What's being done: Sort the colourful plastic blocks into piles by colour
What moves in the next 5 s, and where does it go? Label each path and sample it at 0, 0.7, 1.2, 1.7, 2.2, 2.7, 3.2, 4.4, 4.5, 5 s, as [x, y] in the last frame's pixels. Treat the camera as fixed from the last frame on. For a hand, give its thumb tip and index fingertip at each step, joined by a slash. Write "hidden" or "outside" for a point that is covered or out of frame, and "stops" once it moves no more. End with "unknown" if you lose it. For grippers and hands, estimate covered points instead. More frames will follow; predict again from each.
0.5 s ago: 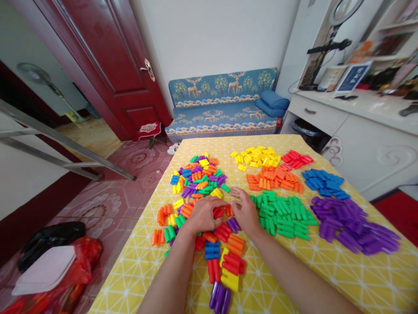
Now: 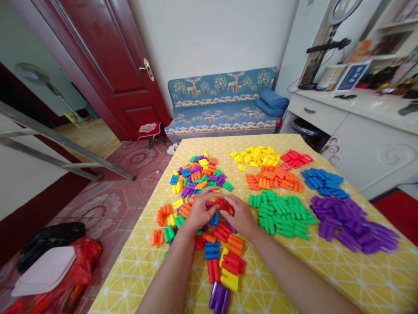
red plastic block: [223, 205] [227, 199] [237, 194] [225, 198] [225, 202] [289, 156] [293, 158] hidden hidden hidden
single green plastic peg block: hidden [218, 202] [210, 196] [220, 201] [232, 205] [245, 211] [245, 211] [294, 198] [298, 200] hidden
left hand: [219, 205]/[225, 196] [222, 205]/[224, 198] [214, 197]/[216, 194] [222, 204]/[222, 192] [219, 200]/[219, 194] [216, 196]/[218, 194] stops
right hand: [222, 209]/[220, 198] [232, 198]/[233, 196] [234, 196]/[234, 191] [228, 202]/[225, 191] [223, 207]/[222, 196] [285, 159]/[290, 154] [292, 162]/[291, 162] [289, 200]/[284, 194] [293, 201]/[290, 196] [262, 194]/[257, 192]

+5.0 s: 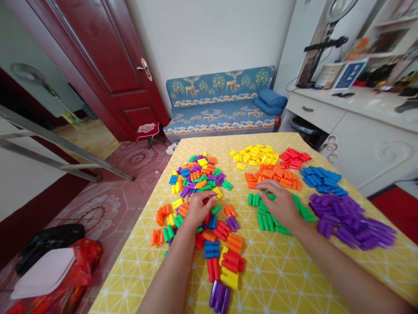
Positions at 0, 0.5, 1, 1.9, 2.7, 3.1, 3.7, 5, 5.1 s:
green plastic block: [227, 185] [226, 188] [265, 189] [268, 194] hidden hidden hidden hidden hidden
right hand: [261, 192]/[256, 190] [226, 199]/[221, 193] [260, 190]/[261, 184] [227, 202]/[213, 194] [220, 202]/[215, 193] [222, 196]/[217, 194] [218, 203]/[218, 192] [225, 182]/[226, 174] [222, 190]/[220, 182]

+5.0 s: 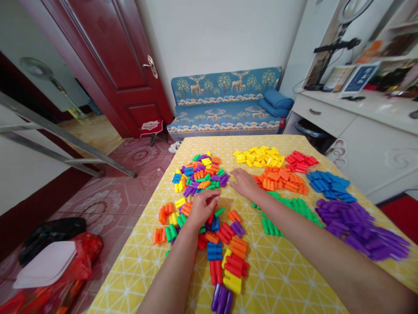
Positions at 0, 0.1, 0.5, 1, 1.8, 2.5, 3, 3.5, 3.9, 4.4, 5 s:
orange plastic block: hidden hidden hidden hidden hidden [230, 178] [231, 179] [232, 190] [224, 190] [221, 193] [220, 191]
left hand: [218, 198]/[222, 195] [219, 197]/[222, 195] [221, 202]/[224, 201] [233, 179]/[235, 177] [223, 170]/[220, 161] [229, 209]/[232, 201] [231, 187]/[234, 174] [224, 199]/[231, 194] [223, 199]/[226, 183] [223, 198]/[224, 185] [223, 194]/[224, 185]
right hand: [228, 183]/[229, 175] [225, 191]/[224, 183] [226, 203]/[223, 199] [227, 202]/[223, 199] [231, 197]/[228, 193] [233, 198]/[236, 184] [235, 196]/[236, 185] [234, 198]/[233, 186] [232, 199]/[227, 193] [232, 201]/[229, 188] [229, 202]/[225, 198]

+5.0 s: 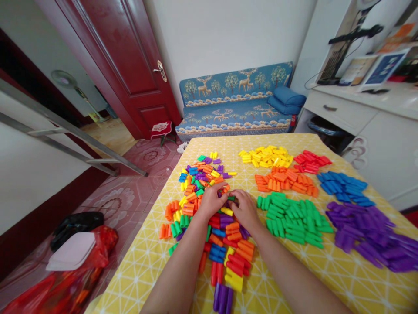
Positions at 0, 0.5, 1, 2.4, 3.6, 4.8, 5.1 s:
small green plastic block: [232, 198] [233, 198] [235, 195] [235, 195] [241, 191] stops
left hand: [227, 193]/[228, 184] [229, 192]/[228, 185] [229, 192]/[229, 186] [226, 191]/[227, 185] [227, 199]/[236, 187] [219, 185]/[216, 190] [220, 185]/[218, 190]
right hand: [233, 201]/[229, 197] [233, 198]/[230, 195] [233, 198]/[235, 195] [231, 197]/[236, 192] [236, 192]/[241, 184] [236, 192]/[238, 186] [236, 193]/[237, 187]

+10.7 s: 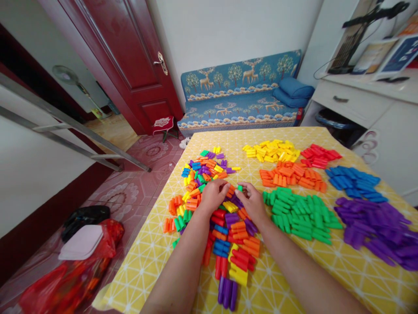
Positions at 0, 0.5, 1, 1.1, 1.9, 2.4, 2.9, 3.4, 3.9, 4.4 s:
small green plastic block: [240, 188] [239, 188] [240, 187] [240, 187] [251, 182] hidden hidden hidden hidden hidden
right hand: [237, 190]/[238, 185] [236, 190]/[237, 185] [236, 190]/[238, 184] [236, 190]/[239, 183] [248, 184]/[251, 176] [301, 193]/[306, 193] [242, 205]/[226, 194] [234, 198]/[228, 191] [234, 199]/[228, 193] [235, 195]/[232, 190]

